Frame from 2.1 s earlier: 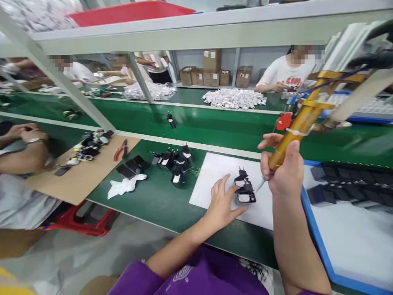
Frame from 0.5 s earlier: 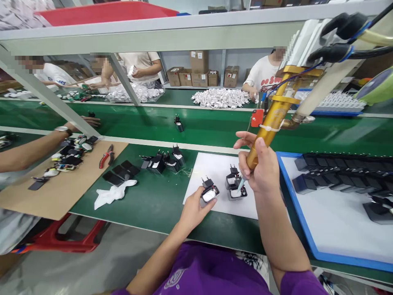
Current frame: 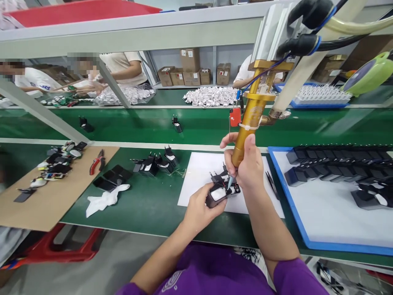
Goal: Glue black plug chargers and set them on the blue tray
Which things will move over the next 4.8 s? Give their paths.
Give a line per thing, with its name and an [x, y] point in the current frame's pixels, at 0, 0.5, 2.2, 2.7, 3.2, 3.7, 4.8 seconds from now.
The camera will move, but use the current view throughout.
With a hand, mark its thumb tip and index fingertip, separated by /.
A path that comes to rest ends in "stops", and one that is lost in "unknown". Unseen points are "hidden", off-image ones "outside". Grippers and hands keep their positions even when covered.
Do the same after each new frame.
gold glue dispenser gun: [250, 123] [250, 123] [252, 116] [257, 117] [258, 118] [255, 117] [252, 121]
black plug charger: [217, 193] [221, 193] [229, 190] stops
black plug charger: [177, 125] [177, 125] [202, 120] [204, 158] [197, 182] [202, 187] [224, 195]
left hand: [223, 200]/[217, 187] [224, 200]/[222, 187] [210, 120]/[206, 118] [209, 170]/[207, 156] [202, 186]/[199, 173] [209, 193]/[204, 185] [232, 200]/[228, 189]
right hand: [251, 134]/[226, 142] [250, 134]/[223, 137] [234, 132]/[234, 130] [233, 135]/[233, 133] [232, 139]/[231, 136] [231, 138]/[225, 131] [251, 136]/[223, 143]

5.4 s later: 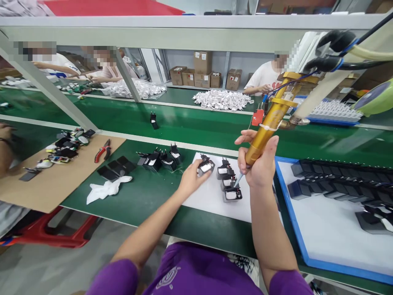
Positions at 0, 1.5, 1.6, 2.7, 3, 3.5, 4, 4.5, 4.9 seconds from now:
gold glue dispenser gun: [270, 123] [331, 129] stops
black plug charger: [223, 170] [234, 179] [235, 179] [254, 191] [347, 214] [356, 210] [364, 207] [371, 212] [371, 212]
black plug charger: [228, 182] [244, 180] [245, 180] [247, 191] [333, 210] [340, 206] [348, 204] [354, 209] [354, 209]
black plug charger: [233, 194] [253, 183] [253, 182] [240, 191] [321, 207] [327, 202] [333, 200] [339, 206] [339, 206]
black plug charger: [206, 166] [222, 177] [223, 176] [214, 167] stops
black plug charger: [298, 189] [298, 189] [298, 189] [298, 189] [298, 189] [298, 189] [298, 189] [298, 189] [297, 181]
left hand: [211, 173]/[206, 164] [226, 189]/[224, 176] [227, 189]/[224, 174] [221, 175]/[212, 167] stops
right hand: [278, 136]/[243, 135] [241, 187]/[256, 166] [235, 185]/[259, 167] [238, 203]/[253, 175] [322, 217]/[341, 199] [327, 209]/[363, 196] [331, 207]/[381, 208] [317, 197]/[331, 188] [293, 186]/[302, 184]

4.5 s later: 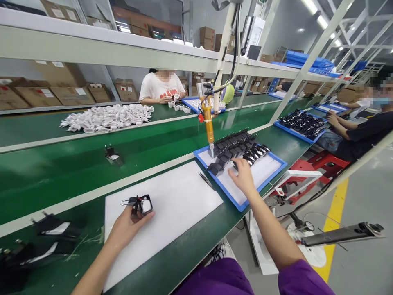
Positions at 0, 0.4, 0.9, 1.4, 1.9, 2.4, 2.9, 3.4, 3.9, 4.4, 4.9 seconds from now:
gold glue dispenser gun: [209, 126] [209, 126] [209, 126] [209, 126] [209, 126] [209, 126] [209, 126] [209, 126] [203, 128] [173, 142] [168, 142]
black plug charger: [113, 157] [113, 157] [113, 157] [113, 157] [113, 157] [121, 181] [128, 203] [161, 214] [177, 204] [148, 239] [140, 242]
left hand: [154, 211]/[142, 209] [154, 212]/[142, 209] [154, 212]/[142, 209] [155, 212]/[142, 211] [154, 215]/[144, 210] [149, 217]/[141, 210] [139, 225]/[133, 220] [181, 211]/[164, 195] [186, 205]/[179, 187] [161, 242]/[157, 216] [146, 237]/[146, 228]
right hand: [229, 170]/[231, 160] [216, 172]/[220, 167] [220, 165]/[221, 167] [216, 167]/[221, 163] [202, 177]/[202, 175] unknown

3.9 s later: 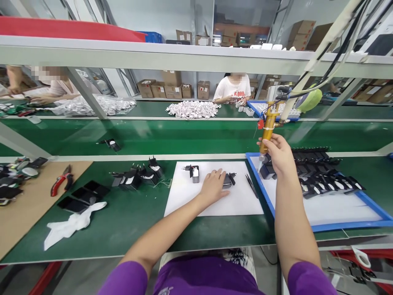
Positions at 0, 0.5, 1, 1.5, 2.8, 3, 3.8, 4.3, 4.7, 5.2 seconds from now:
gold glue dispenser gun: [269, 126] [241, 129] [238, 128] [235, 131] [234, 132] [236, 131] [236, 128] [238, 129] [239, 130] [235, 131]
black plug charger: [227, 180] [205, 191] [199, 191] [210, 193] [224, 191] [220, 183] [206, 174] stops
black plug charger: [112, 145] [112, 145] [112, 145] [112, 145] [112, 145] [112, 145] [163, 141] [182, 163] [189, 193] [197, 195]
left hand: [227, 190]/[225, 173] [203, 204]/[205, 185] [195, 194]/[196, 189] [212, 204]/[208, 195] [228, 198]/[222, 189] [221, 191]/[217, 183] [177, 148]/[170, 138] [188, 179]/[184, 164] [190, 213]/[193, 188] [202, 204]/[198, 196]
right hand: [263, 140]/[266, 135] [231, 139]/[231, 139] [227, 138]/[223, 135] [222, 142]/[215, 144] [224, 142]/[216, 143] [228, 138]/[219, 138] [224, 139]/[220, 136] [225, 140]/[222, 136] [224, 141]/[222, 137] [220, 144]/[216, 141]

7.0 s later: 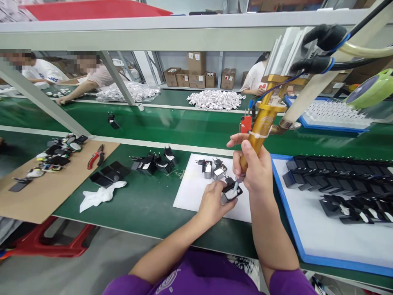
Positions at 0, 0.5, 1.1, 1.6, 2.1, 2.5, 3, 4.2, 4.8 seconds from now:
black plug charger: [231, 192] [222, 183] stops
black plug charger: [170, 156] [170, 156] [170, 155] [200, 195] [199, 193] [217, 199] [221, 201] [233, 190] [229, 194]
left hand: [235, 200]/[230, 187] [228, 191]/[219, 177] [177, 163]/[172, 148] [204, 208]/[207, 185] [202, 198]/[200, 190] [221, 205]/[218, 197] [226, 208]/[223, 197] [234, 198]/[230, 186] [193, 153]/[188, 143]
right hand: [243, 140]/[233, 138] [247, 136]/[242, 136] [245, 138]/[242, 137] [245, 138]/[243, 137] [244, 139]/[238, 136] [237, 147]/[227, 145] [238, 146]/[233, 156] [250, 136]/[240, 132] [245, 139]/[240, 134]

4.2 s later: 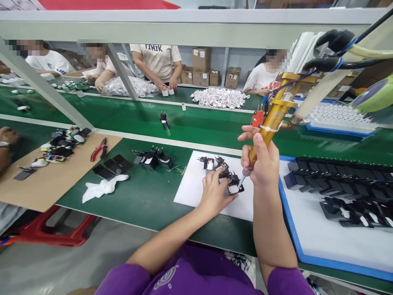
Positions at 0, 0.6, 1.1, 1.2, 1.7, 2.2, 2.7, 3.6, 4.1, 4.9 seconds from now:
gold glue dispenser gun: [271, 124] [268, 126] [263, 129] [261, 129] [269, 127] [267, 127] [266, 127] [264, 127] [261, 131] [263, 127]
black plug charger: [164, 120] [164, 120] [173, 115] [175, 117] [187, 152] [198, 194] [203, 195] [228, 192] [238, 196] [188, 156]
left hand: [235, 196]/[230, 184] [195, 150]/[190, 140] [181, 120]/[177, 117] [182, 121]/[178, 118] [193, 165]/[193, 143] [204, 199]/[201, 182] [207, 202]/[203, 194] [225, 202]/[222, 188] [237, 202]/[231, 192] [194, 161]/[187, 154]
right hand: [255, 134]/[244, 129] [249, 136]/[244, 132] [239, 139]/[234, 138] [238, 139]/[233, 138] [242, 140]/[239, 141] [240, 142]/[239, 142] [238, 143]/[239, 132] [240, 139]/[234, 144] [238, 143]/[231, 145] [249, 140]/[236, 135]

